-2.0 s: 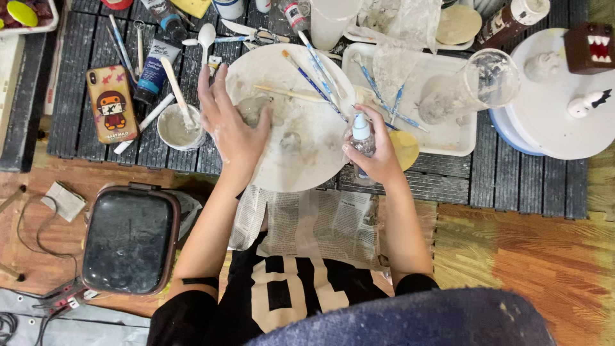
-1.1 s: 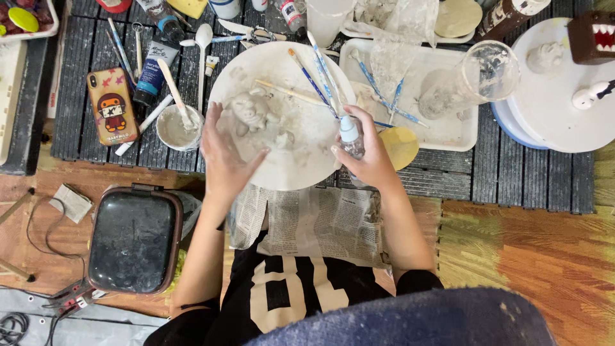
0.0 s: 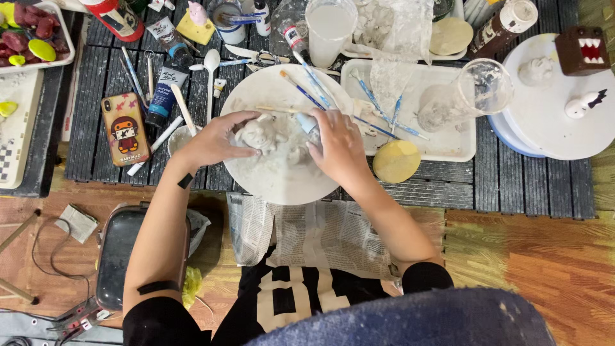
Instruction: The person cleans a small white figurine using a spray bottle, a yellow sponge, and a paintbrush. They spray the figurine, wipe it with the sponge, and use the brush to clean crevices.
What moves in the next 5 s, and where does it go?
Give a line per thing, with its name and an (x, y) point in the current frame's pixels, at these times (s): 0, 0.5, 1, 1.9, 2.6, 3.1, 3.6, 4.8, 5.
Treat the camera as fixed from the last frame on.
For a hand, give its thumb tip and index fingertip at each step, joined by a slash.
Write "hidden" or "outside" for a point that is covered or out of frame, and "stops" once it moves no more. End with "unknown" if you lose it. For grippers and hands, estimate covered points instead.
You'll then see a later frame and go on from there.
small white clay figurine: (259, 134) (260, 144) (262, 144) (269, 159) (268, 159) (278, 162) (280, 164) (246, 154) (249, 155)
clear spray bottle with light blue nozzle: (313, 131) (321, 137) (321, 137) (321, 137) (321, 137) (321, 137) (321, 137) (321, 199) (321, 202)
left hand: (254, 156)/(258, 114) (259, 169)/(258, 125) (253, 169)/(261, 126) (261, 183)/(277, 148) (278, 180)/(269, 144) (289, 182)/(275, 151) (297, 186)/(279, 152) (262, 167)/(235, 141) (264, 168)/(236, 143)
right hand: (311, 144)/(315, 109) (314, 160)/(313, 154) (323, 162)/(313, 152) (328, 163)/(318, 151) (293, 186)/(303, 157) (298, 179)/(303, 170) (296, 182)/(301, 170) (308, 195)/(318, 154) (309, 203)/(317, 158)

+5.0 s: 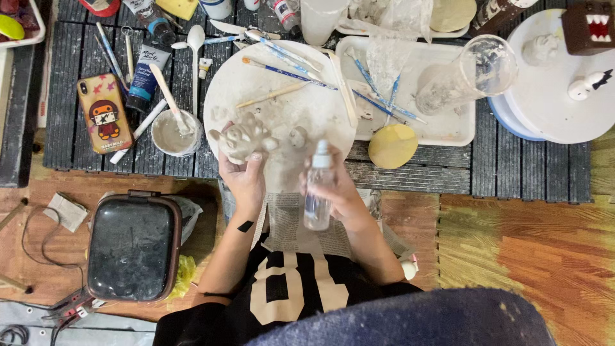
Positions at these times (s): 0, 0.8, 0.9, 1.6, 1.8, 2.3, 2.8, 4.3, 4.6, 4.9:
small white clay figurine: (243, 138) (243, 140) (242, 140) (250, 142) (251, 141) (262, 147) (260, 144) (264, 157) (257, 156) (254, 154)
clear spray bottle with light blue nozzle: (319, 187) (322, 190) (324, 193) (297, 179) (303, 178) (345, 134) stops
round yellow sponge: (392, 146) (392, 146) (392, 146) (392, 146) (392, 146) (392, 146) (396, 148) (325, 171) (330, 177) (323, 176)
left hand: (259, 152)/(229, 125) (260, 153)/(230, 125) (260, 153)/(230, 125) (272, 155)/(246, 131) (273, 156)/(246, 130) (271, 166)/(258, 130) (268, 163)/(255, 129) (288, 170)/(253, 139) (280, 170)/(251, 137) (274, 172)/(251, 139)
right hand: (308, 190)/(316, 142) (315, 196)/(321, 139) (317, 196)/(320, 141) (285, 181)/(288, 156) (290, 181)/(296, 158) (322, 131)/(363, 118) (385, 143)/(414, 135) (330, 183)/(324, 163) (326, 180)/(334, 178) (319, 175)/(335, 175)

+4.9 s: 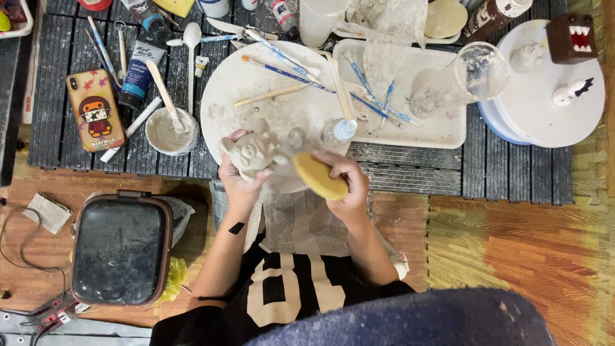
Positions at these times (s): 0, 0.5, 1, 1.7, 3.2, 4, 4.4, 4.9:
small white clay figurine: (253, 152) (260, 153) (267, 154) (257, 150) (250, 162) (247, 158) (247, 153) (240, 148)
round yellow sponge: (320, 176) (317, 166) (318, 180) (325, 172) (305, 171) (297, 180) (291, 180) (305, 170)
left hand: (273, 170)/(249, 138) (280, 171)/(260, 139) (285, 173)/(268, 139) (273, 169)/(257, 137) (231, 166)/(263, 145) (219, 150)/(252, 140) (218, 148)/(255, 140) (207, 142)/(251, 136)
right hand: (318, 173)/(334, 173) (318, 166)/(316, 156) (310, 181)/(315, 174) (325, 172)/(325, 161) (307, 173)/(306, 163) (281, 192)/(300, 183) (274, 192)/(290, 182) (309, 173)/(321, 156)

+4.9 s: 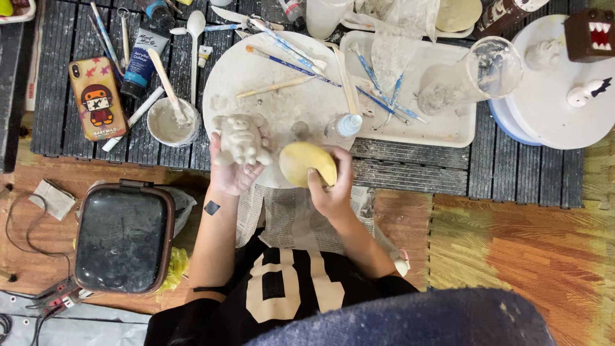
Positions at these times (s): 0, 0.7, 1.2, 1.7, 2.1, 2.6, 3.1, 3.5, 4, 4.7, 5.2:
clear spray bottle with light blue nozzle: (343, 128) (345, 129) (309, 165) (292, 176) (312, 163) (340, 115) (335, 132) (334, 101) stops
round yellow sponge: (307, 164) (295, 138) (295, 138) (295, 138) (295, 138) (295, 138) (295, 138) (295, 138) (311, 152) (300, 148) (316, 149)
left hand: (207, 132)/(252, 127) (202, 136)/(248, 125) (198, 132)/(248, 128) (201, 135)/(251, 126) (198, 137)/(248, 124) (202, 136)/(247, 124) (203, 139)/(248, 124) (204, 138)/(248, 126) (203, 143)/(248, 126) (211, 141)/(253, 129) (206, 146)/(247, 129)
right hand: (311, 167)/(325, 150) (322, 128)/(346, 102) (301, 176)/(288, 150) (279, 180)/(276, 155) (293, 164)/(301, 146) (314, 116)/(374, 91) (321, 128)/(349, 107) (317, 115)/(363, 90) (312, 156)/(321, 149) (304, 156)/(306, 147) (324, 154)/(328, 148)

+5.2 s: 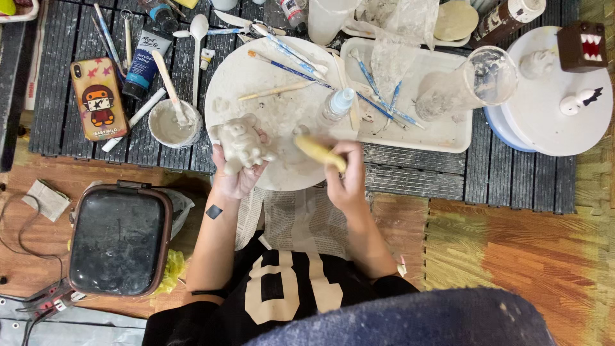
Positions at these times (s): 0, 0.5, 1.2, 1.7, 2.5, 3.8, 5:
small white clay figurine: (241, 145) (254, 151) (260, 152) (248, 153) (234, 149) (244, 153) (241, 153)
round yellow sponge: (320, 153) (301, 161) (309, 153) (301, 156) (300, 161) (305, 172) (307, 164)
left hand: (211, 149)/(251, 133) (233, 167)/(252, 122) (243, 171)/(261, 130) (232, 166)/(252, 131) (208, 161)/(245, 135) (217, 160)/(255, 138) (206, 154)/(253, 151)
right hand: (327, 159)/(332, 153) (307, 168)/(312, 155) (315, 165)/(322, 147) (304, 164)/(308, 149) (308, 156)/(316, 139) (295, 180)/(311, 176) (282, 174)/(298, 148)

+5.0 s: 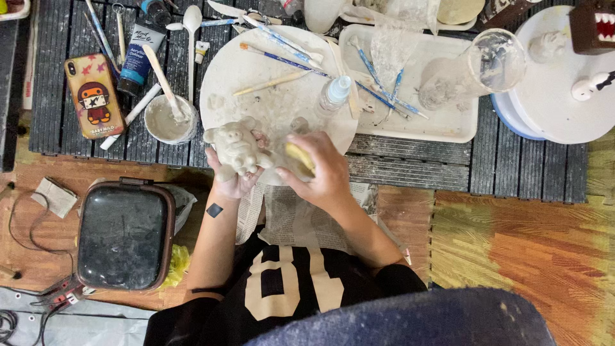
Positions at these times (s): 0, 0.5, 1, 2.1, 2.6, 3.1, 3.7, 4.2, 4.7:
small white clay figurine: (236, 147) (239, 150) (240, 151) (227, 131) (227, 130) (235, 135) (235, 141) (240, 148) (233, 144)
round yellow sponge: (300, 159) (286, 169) (289, 169) (309, 157) (291, 159) (274, 194) hidden hidden (285, 184)
left hand: (200, 149)/(248, 144) (209, 156)/(252, 134) (205, 155)/(258, 144) (194, 136)/(246, 128) (199, 140)/(238, 113) (202, 144)/(249, 125) (202, 154)/(246, 126) (212, 164)/(252, 133) (203, 161)/(247, 129)
right hand: (275, 169)/(290, 142) (268, 168)/(270, 154) (268, 173)/(270, 153) (302, 152)/(316, 151) (301, 155)/(300, 135) (261, 197)/(260, 170) (238, 176)/(236, 170) (240, 185)/(242, 180) (272, 177)/(284, 158)

